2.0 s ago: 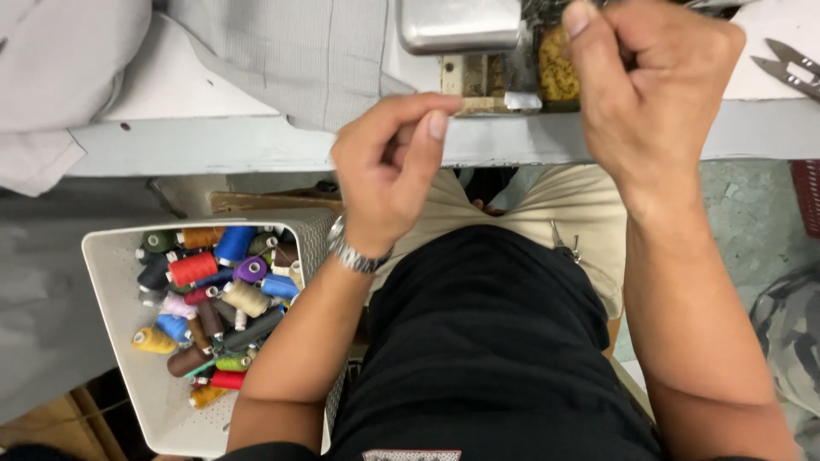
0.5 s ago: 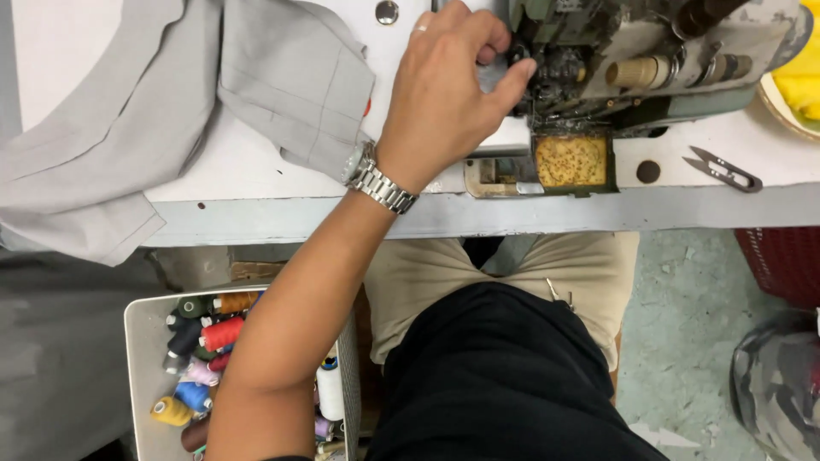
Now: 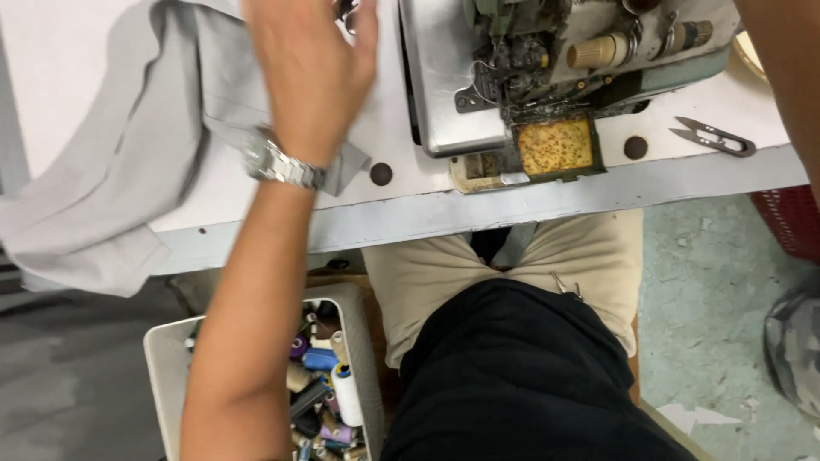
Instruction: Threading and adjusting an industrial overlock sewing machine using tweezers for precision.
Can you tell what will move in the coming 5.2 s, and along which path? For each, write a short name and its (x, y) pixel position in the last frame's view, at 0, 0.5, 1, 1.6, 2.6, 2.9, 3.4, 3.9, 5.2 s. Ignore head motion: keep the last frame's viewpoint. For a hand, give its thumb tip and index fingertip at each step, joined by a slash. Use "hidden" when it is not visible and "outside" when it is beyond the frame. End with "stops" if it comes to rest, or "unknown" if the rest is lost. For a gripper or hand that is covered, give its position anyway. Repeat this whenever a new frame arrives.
metal tweezers: hidden (791, 25) (527, 147) (509, 110) (531, 156) (509, 210) (498, 163) (508, 152) (447, 203)
silver sewing machine cover plate: (446, 77) (446, 77) (446, 77) (446, 77) (446, 77) (446, 77) (446, 77) (474, 23) (298, 6)
left hand: outside/(345, 4) (473, 62)/(472, 66) (447, 73)/(446, 66) (444, 88)/(461, 46) (452, 76)/(451, 72) (443, 58)/(440, 24) (414, 114)/(397, 61) (507, 130)/(409, 29) (363, 103)/(370, 83)

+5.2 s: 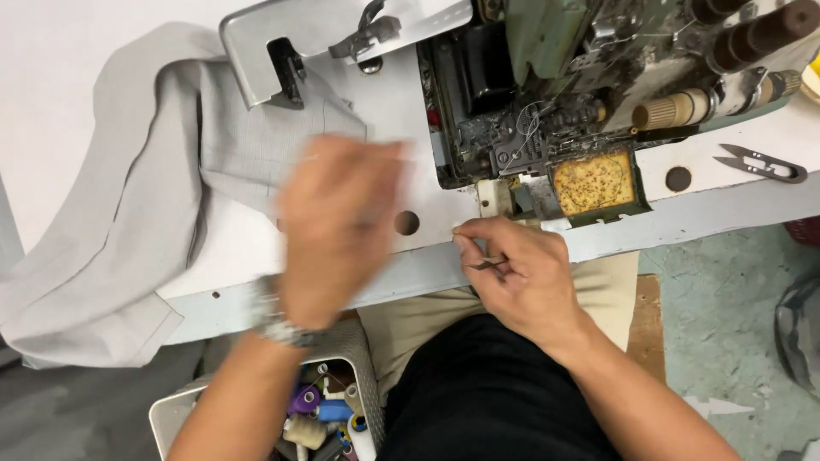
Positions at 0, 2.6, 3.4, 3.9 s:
metal tweezers: (488, 262) (595, 185) (609, 179) hidden
thin white thread: (527, 124) (507, 90) hidden hidden
left hand: (397, 171)/(404, 150) (243, 86)/(218, 63) (451, 221)/(450, 190) (436, 225)/(425, 199)
right hand: (462, 243)/(460, 233) (600, 203)/(601, 192) (580, 142)/(618, 191) (581, 166)/(631, 220)

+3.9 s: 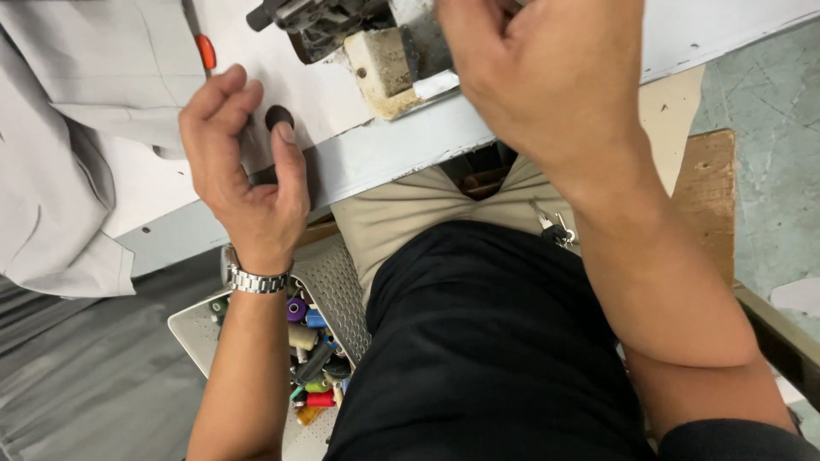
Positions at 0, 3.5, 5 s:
left hand: (276, 123)/(254, 88) (295, 134)/(279, 100) (317, 141)/(308, 110)
right hand: outside/(547, 54) outside/(545, 71) (608, 108)/(590, 104)

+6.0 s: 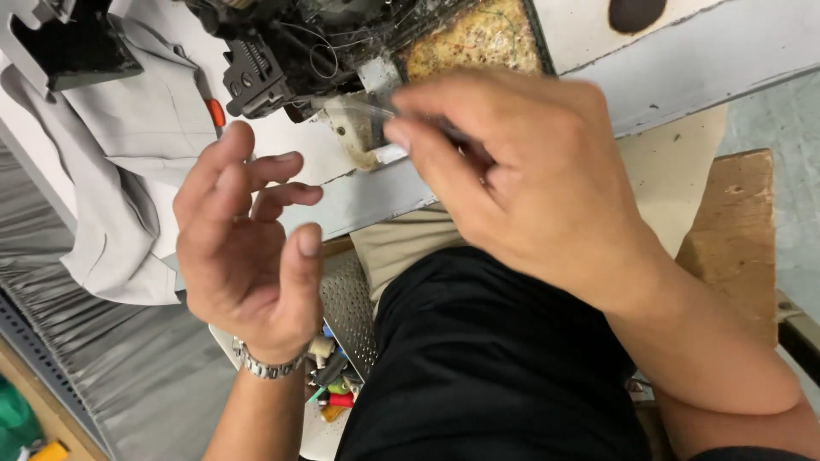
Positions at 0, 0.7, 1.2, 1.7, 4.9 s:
metal tweezers: (384, 113) (317, 26) (328, 24) hidden hidden
left hand: (307, 230)/(243, 180) (317, 187)/(298, 155) stops
right hand: (389, 134)/(388, 121) (350, 22)/(361, 30) (354, 23)/(369, 33) (330, 27)/(339, 31) unknown

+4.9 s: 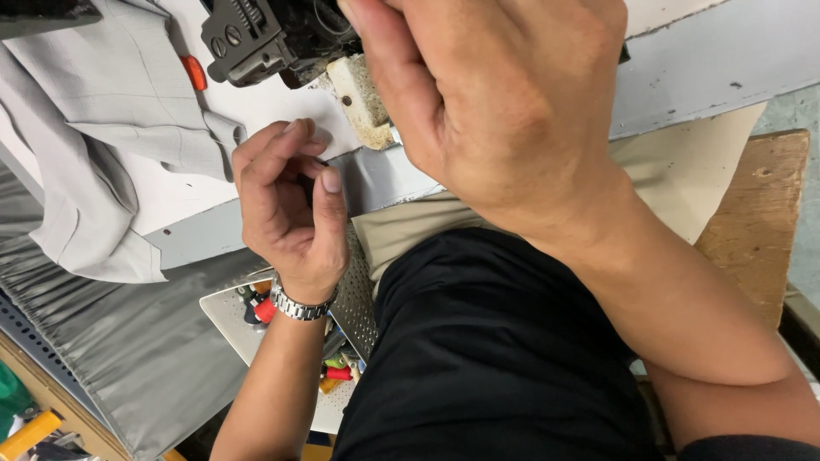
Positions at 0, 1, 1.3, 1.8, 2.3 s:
metal tweezers: hidden hidden (420, 107) (502, 43) outside
left hand: (325, 172)/(296, 132) (322, 177)/(297, 138) (358, 173)/(297, 130) (305, 111)/(334, 105) (400, 401)/(414, 362)

